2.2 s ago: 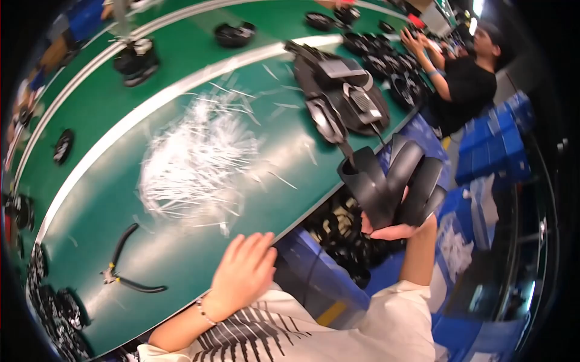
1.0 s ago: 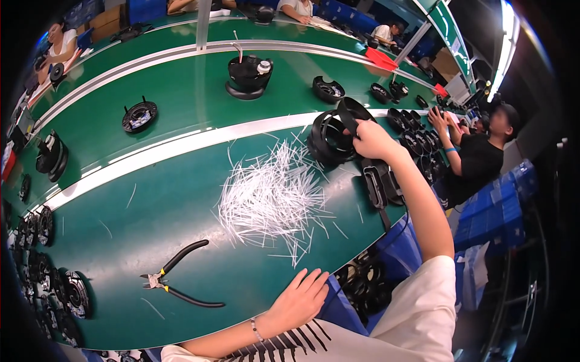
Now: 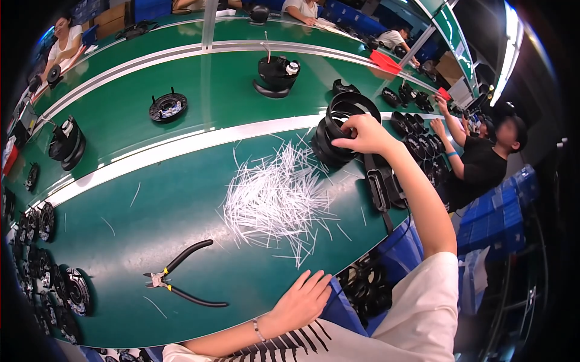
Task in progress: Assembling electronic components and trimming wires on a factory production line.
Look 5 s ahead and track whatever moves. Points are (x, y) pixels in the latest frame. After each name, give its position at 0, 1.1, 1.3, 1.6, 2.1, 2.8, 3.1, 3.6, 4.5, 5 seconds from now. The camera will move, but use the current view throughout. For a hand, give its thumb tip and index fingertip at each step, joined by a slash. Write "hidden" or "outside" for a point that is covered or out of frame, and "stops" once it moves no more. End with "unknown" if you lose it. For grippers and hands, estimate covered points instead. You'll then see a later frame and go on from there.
bunch of black plastic rings: (353, 116) (410, 182) (411, 181) (412, 183) (412, 185) (410, 184) (410, 184) (415, 185) (403, 120) (374, 134)
stack of black plastic rings: (333, 145) (348, 136) (344, 129) (343, 130) (350, 126) (349, 127) (344, 125) (383, 92) (348, 144) (346, 151)
right hand: (338, 142)/(347, 136) (385, 166)/(390, 162) (386, 163)/(393, 159) (387, 165)/(390, 162) (388, 167)/(395, 164) (382, 168)/(391, 164) (381, 168)/(385, 165) (388, 168)/(397, 163) (375, 131)/(377, 126) (365, 153)/(374, 149)

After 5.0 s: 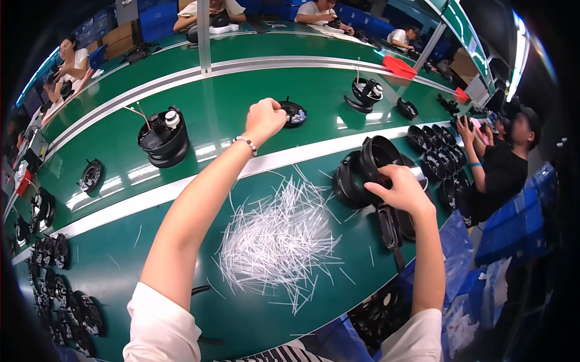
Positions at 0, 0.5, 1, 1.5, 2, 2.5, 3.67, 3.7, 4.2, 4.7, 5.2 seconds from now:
black and yellow cutting pliers: (198, 299) (198, 299) (198, 299) (198, 299) (198, 299) (175, 285) (265, 116) (267, 117) (318, 85) (245, 108) (130, 123)
black disc with circuit board: (290, 114) (294, 114) (106, 201) (60, 246) (84, 247) (90, 254) stops
black disc with circuit board: (91, 176) (91, 176) (91, 176) (91, 176) (91, 176) (91, 176) (91, 176) (91, 176) (91, 176) (167, 158) (115, 260)
left hand: (279, 112)/(279, 111) (297, 124)/(297, 124) (101, 222)/(103, 204) (65, 260)/(63, 249) (84, 263)/(84, 258) (114, 192)/(105, 174) (250, 100)/(242, 99) (251, 100)/(243, 99) (277, 116)/(259, 113) (194, 161)/(190, 138) (91, 181)/(84, 179)
right hand: (369, 187)/(381, 180) (346, 214)/(350, 201) (297, 240)/(289, 227) (121, 264)/(115, 258) (213, 311)/(193, 285) (220, 264)/(203, 258) (285, 137)/(291, 111) (286, 137)/(292, 111) (326, 106)/(331, 85) (265, 131)/(262, 102) (160, 126)/(144, 103)

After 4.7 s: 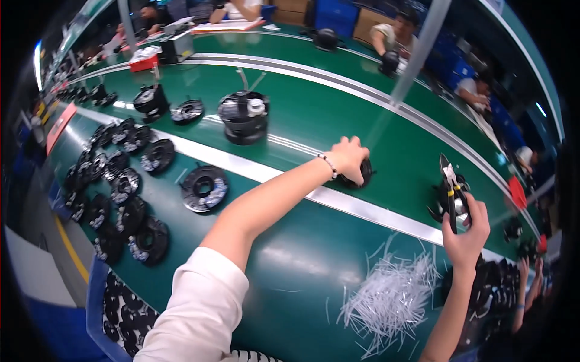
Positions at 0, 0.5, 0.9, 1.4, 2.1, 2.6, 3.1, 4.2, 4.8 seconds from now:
black and yellow cutting pliers: (453, 190) (352, 118) (287, 89) (295, 96) (316, 105) (380, 70) (380, 101) (244, 67) (252, 92)
black disc with circuit board: (353, 170) (231, 219) stops
black disc with circuit board: (188, 111) (188, 111) (188, 111) (188, 111) (188, 111) (188, 111) (225, 131) (183, 257) (183, 257)
left hand: (357, 182)/(362, 159) (255, 128)/(245, 119) (247, 95)/(246, 96) (262, 92)/(265, 94) (285, 100)/(287, 101) (275, 123)/(284, 109) (223, 144)/(223, 137) (197, 322)/(195, 321) (191, 321)/(188, 322)
right hand: (451, 216)/(464, 194) (372, 142)/(372, 111) (314, 98)/(301, 76) (322, 104)/(308, 84) (340, 114)/(331, 96) (399, 89)/(394, 64) (404, 127)/(398, 86) (269, 77)/(256, 54) (273, 90)/(259, 76)

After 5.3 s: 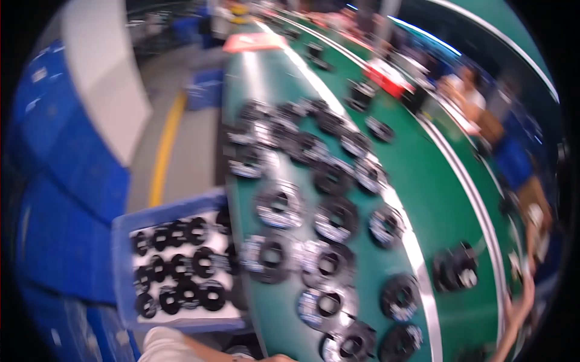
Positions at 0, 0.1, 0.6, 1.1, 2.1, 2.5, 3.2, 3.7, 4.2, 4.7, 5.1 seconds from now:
black and yellow cutting pliers: (518, 270) (508, 292) outside outside outside outside outside outside outside outside outside

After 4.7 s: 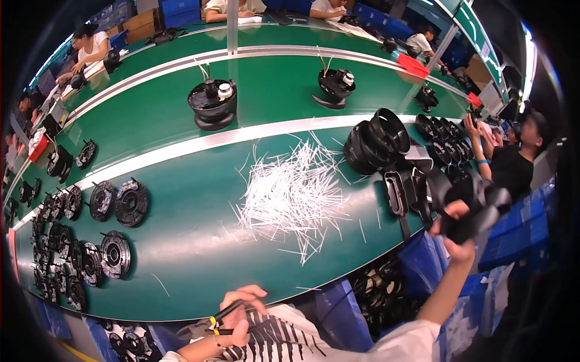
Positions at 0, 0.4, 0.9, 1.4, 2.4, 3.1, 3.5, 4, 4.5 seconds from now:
black and yellow cutting pliers: (217, 325) (214, 329) (219, 318) (229, 262) (309, 151) (285, 161) (246, 210) (206, 282) (208, 282)
black disc with circuit board: (86, 153) (86, 153) (86, 153) (86, 153) (86, 153) (86, 153) (110, 140) (113, 155) (142, 201)
black motor housing with wires: (212, 103) (212, 103) (212, 103) (212, 103) (242, 97) (188, 100) (204, 94) stops
bunch of black plastic rings: (467, 204) (379, 190) (372, 188) stops
left hand: (246, 321)/(249, 294) (246, 324)/(250, 297) (249, 316)/(254, 289) (244, 265)/(238, 246) (245, 124)/(252, 118) (230, 95)/(239, 95) (152, 113)/(142, 109) (148, 122)/(148, 123) (125, 215)/(135, 191)
right hand: (443, 244)/(444, 211) (369, 235)/(360, 216) (353, 256)/(368, 214) (230, 292)/(219, 224) (297, 174)/(318, 151) (283, 182)/(296, 154) (257, 222)/(249, 194) (235, 292)/(207, 266) (335, 219)/(353, 203)

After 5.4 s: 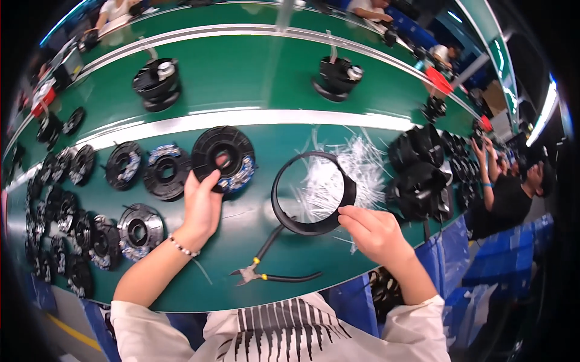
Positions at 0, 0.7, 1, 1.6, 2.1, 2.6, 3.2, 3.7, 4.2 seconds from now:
black disc with circuit board: (223, 160) (190, 159) (189, 158) (210, 185) (201, 188) (190, 190) (203, 195) (222, 197) (280, 129)
black plastic ring: (314, 193) (269, 198) (268, 194) (245, 181) (234, 187) (237, 182) (230, 191) (236, 194) (264, 130)
left hand: (217, 170)/(214, 152) (223, 173)/(205, 150) (222, 172)/(209, 151) (195, 156)/(245, 159) (197, 155)/(238, 155) (195, 154)/(242, 154) (192, 155)/(241, 158) (207, 163)/(247, 166) (232, 108)/(249, 113)
right hand: (354, 224)/(348, 219) (264, 236)/(275, 162) (263, 227)/(281, 152) (242, 222)/(267, 132) (236, 227)/(244, 142) (244, 222)/(258, 131) (231, 230)/(243, 145) (243, 238)/(249, 148) (313, 206)/(348, 153)

